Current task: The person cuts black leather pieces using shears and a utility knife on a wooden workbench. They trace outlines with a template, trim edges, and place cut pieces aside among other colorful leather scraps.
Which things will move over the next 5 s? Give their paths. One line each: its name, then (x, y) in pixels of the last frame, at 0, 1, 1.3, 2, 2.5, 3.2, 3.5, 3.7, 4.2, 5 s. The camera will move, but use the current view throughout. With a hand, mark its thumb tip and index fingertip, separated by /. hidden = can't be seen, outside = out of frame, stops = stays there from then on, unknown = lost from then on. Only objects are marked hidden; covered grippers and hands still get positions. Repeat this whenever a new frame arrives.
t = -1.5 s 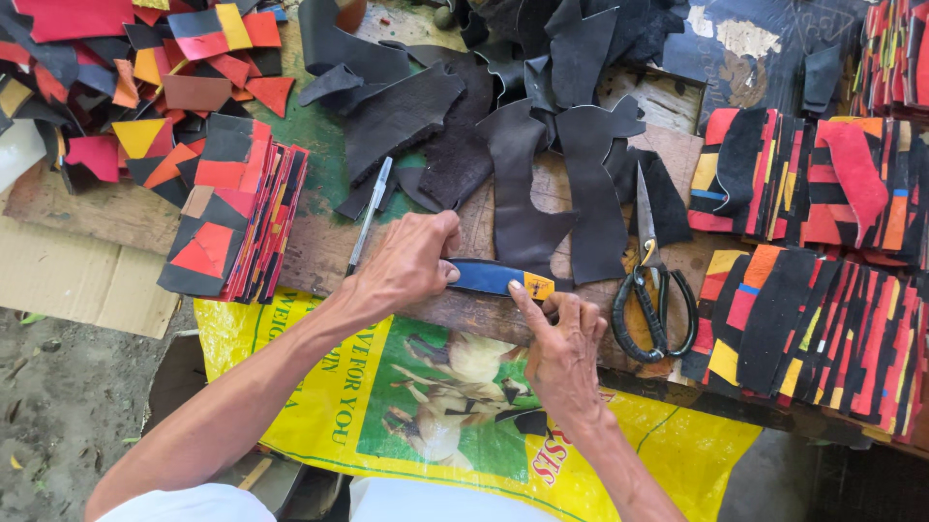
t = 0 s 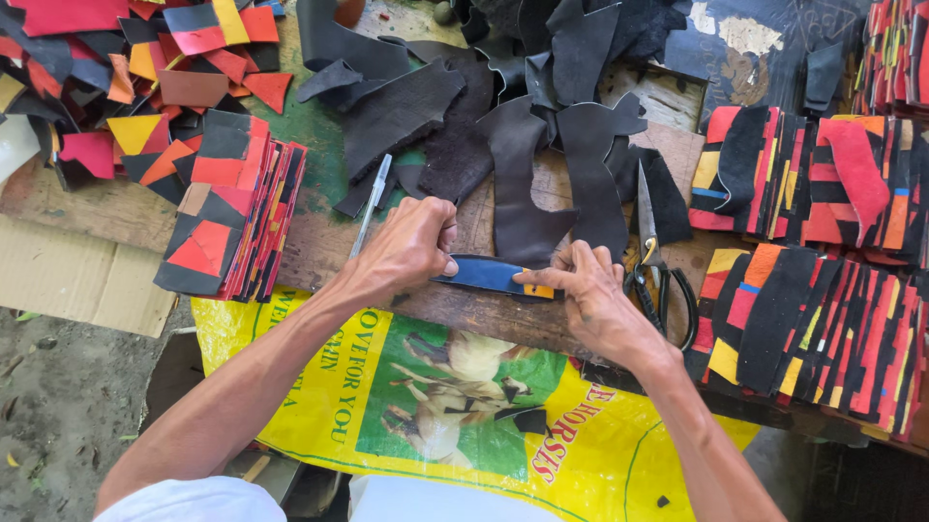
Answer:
blue and yellow template strip: (496, 277) (476, 269) (479, 270) stops
white pen: (372, 206) (372, 206) (372, 206) (373, 207) (363, 207) (454, 257) (458, 251) (460, 242) (457, 227) (454, 229)
left hand: (453, 267)/(437, 244) (410, 256)/(425, 244) (427, 277)/(432, 254) (362, 236)/(343, 206) (354, 243)/(347, 227) (445, 274)/(448, 249) (443, 273)/(438, 252) stops
right hand: (579, 301)/(516, 284) (512, 347)/(491, 269) (516, 331)/(492, 272) (474, 326)/(475, 273) (485, 323)/(473, 271) (493, 330)/(479, 274) (532, 311)/(511, 274) (544, 301)/(522, 278) (534, 295)/(522, 278) (509, 344)/(492, 276)

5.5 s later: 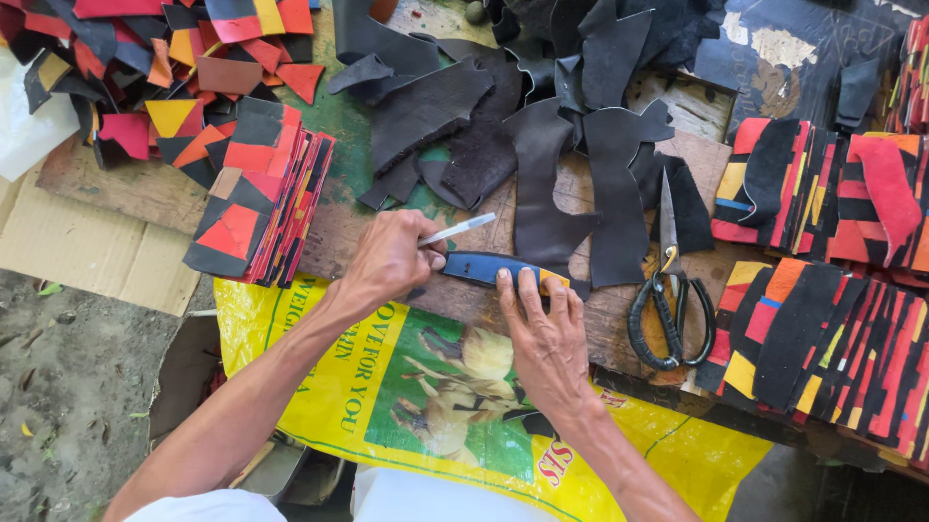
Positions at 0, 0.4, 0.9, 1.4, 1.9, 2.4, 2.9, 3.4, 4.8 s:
blue and yellow template strip: (504, 270) (507, 271) (467, 263) (464, 263) (464, 261) (552, 281) (542, 280) (547, 282) (507, 269)
white pen: (451, 232) (480, 131) (610, 260) (621, 263) (615, 249) (579, 236) (559, 224) (584, 245) (516, 313)
left hand: (437, 257)/(437, 247) (493, 183)/(500, 183) (578, 293)/(587, 277) (588, 285)/(599, 272) (581, 272)/(597, 258) (553, 260)/(569, 244) (534, 258)/(546, 237) (550, 261)/(552, 252) (522, 316)/(548, 300)
right hand: (525, 324)/(506, 274) (507, 324)/(502, 273) (499, 333)/(499, 290) (501, 335)/(499, 293) (501, 329)/(501, 291) (505, 332)/(495, 288) (507, 332)/(496, 285) (506, 331)/(496, 291) (555, 287)/(509, 273)

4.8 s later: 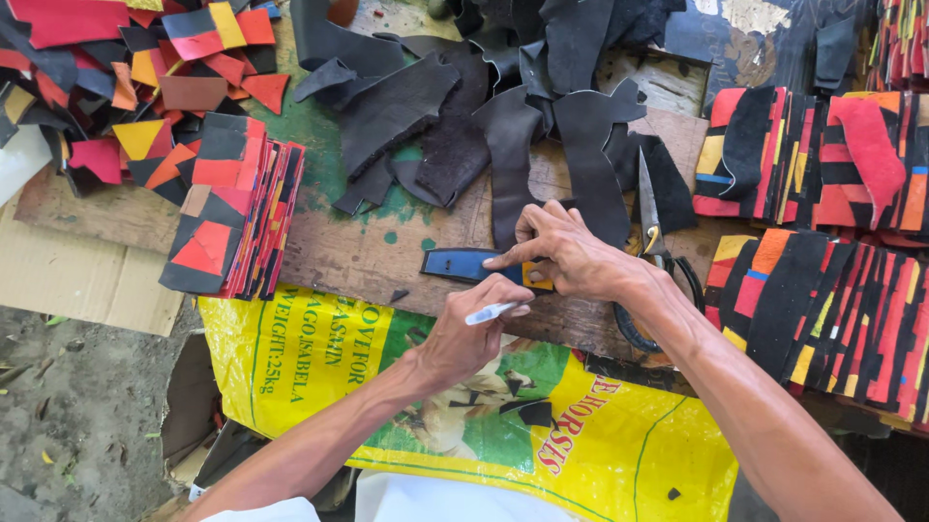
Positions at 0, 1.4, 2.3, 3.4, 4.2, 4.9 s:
blue and yellow template strip: (486, 265) (478, 265) (481, 267) (486, 266) (580, 214) (589, 215)
white pen: (495, 310) (518, 289) (417, 244) (451, 253) (469, 265) (505, 234)
left hand: (503, 313)/(526, 295) (520, 303)/(542, 286) (424, 275)/(431, 262) (463, 294)/(447, 233) (466, 299)/(424, 235) (491, 265)/(486, 258)
right hand: (537, 280)/(488, 269) (535, 288)/(490, 268) (537, 306)/(488, 270) (516, 300)/(492, 270) (583, 278)/(578, 247) (488, 372)/(481, 328)

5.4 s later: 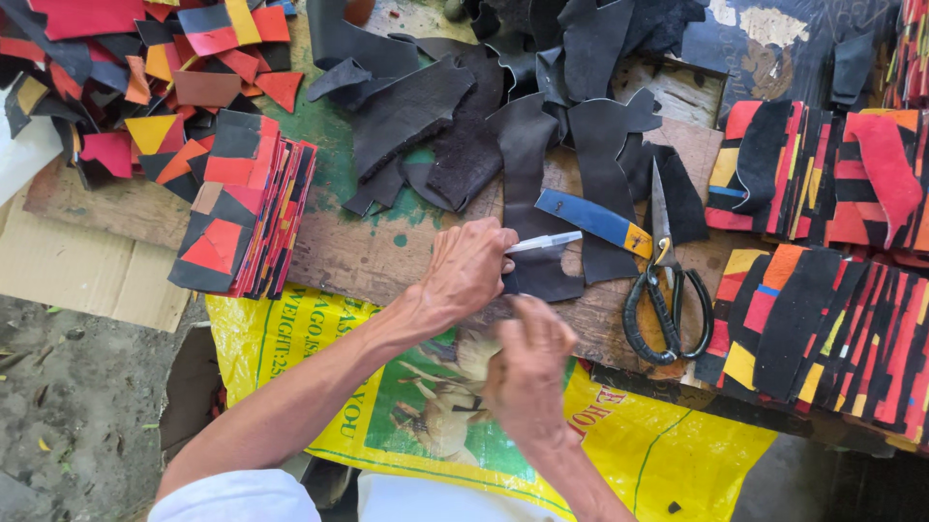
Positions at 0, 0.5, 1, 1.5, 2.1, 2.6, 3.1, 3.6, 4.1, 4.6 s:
white pen: (537, 244) (535, 245) (539, 240) (542, 237) (528, 246) (524, 246) (525, 243) (526, 223) (544, 233) (544, 229)
left hand: (501, 265)/(509, 247) (504, 263)/(511, 250) (502, 264)/(508, 252) (506, 261)/(508, 249) (492, 255)/(498, 249) (497, 254)/(490, 251) (497, 246)/(501, 241) (531, 263)/(527, 253) (538, 271)/(531, 264) (537, 263)/(530, 254)
right hand: (506, 349)/(499, 322) (533, 311)/(527, 293) (560, 307)/(554, 290) (493, 358)/(489, 319) (490, 359)/(488, 324) (497, 358)/(490, 323) (497, 359)/(487, 321) (490, 363)/(484, 316) (494, 361)/(484, 310) (494, 365)/(485, 308)

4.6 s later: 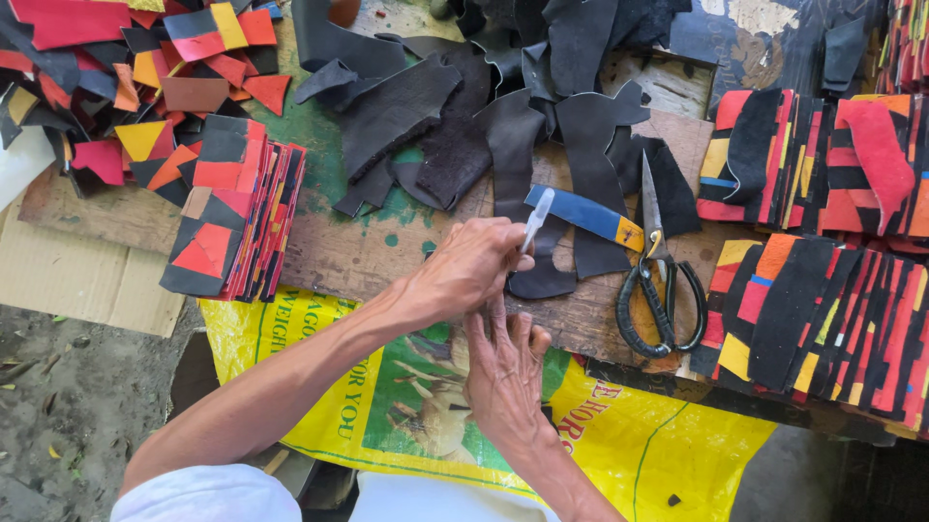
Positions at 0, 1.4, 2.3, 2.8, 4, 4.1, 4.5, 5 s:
white pen: (533, 225) (454, 222) hidden hidden hidden hidden hidden hidden
black-handled shears: (655, 252) (661, 255) (601, 364) (479, 394) (479, 370) stops
long curved black leather piece: (512, 186) (512, 186) (460, 209) (432, 224) (430, 237) (433, 236) (438, 234) (444, 231)
left hand: (526, 259)/(519, 251) (435, 231)/(438, 210) (430, 229)/(425, 208) (424, 271)/(415, 237) (434, 289)/(426, 255) stops
right hand: (486, 363)/(475, 306) (659, 327)/(687, 290) (573, 419)/(575, 405) (472, 440)/(479, 427) (458, 398)/(481, 399) (465, 398)/(480, 399) (472, 400)/(482, 406) (473, 396)/(485, 412)

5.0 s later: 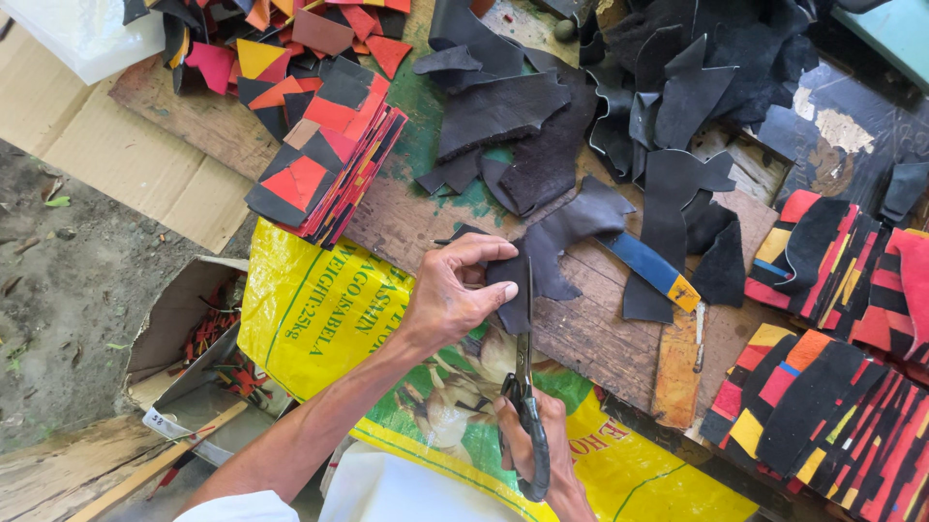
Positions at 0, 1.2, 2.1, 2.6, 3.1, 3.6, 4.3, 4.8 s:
black-handled shears: (524, 380) (555, 354) (636, 331) (589, 413) (575, 406) (574, 407) (572, 411) (568, 414)
small angular black leather cutout: hidden hidden (564, 308) (573, 283) (584, 294) (583, 295) stops
left hand: (512, 290)/(515, 255) (527, 274)/(518, 220) (555, 328)/(555, 296) (577, 294)/(577, 257) (593, 317)/(595, 278) (592, 316)/(594, 278) (590, 318)/(592, 279) (591, 326)/(594, 290)
right hand: (498, 401)/(505, 420) (522, 368)/(527, 391) (582, 344)/(582, 358) (543, 444)/(546, 417) (539, 423)/(542, 424) (541, 427)/(542, 433) (547, 440)/(545, 445) (537, 433)/(539, 457)

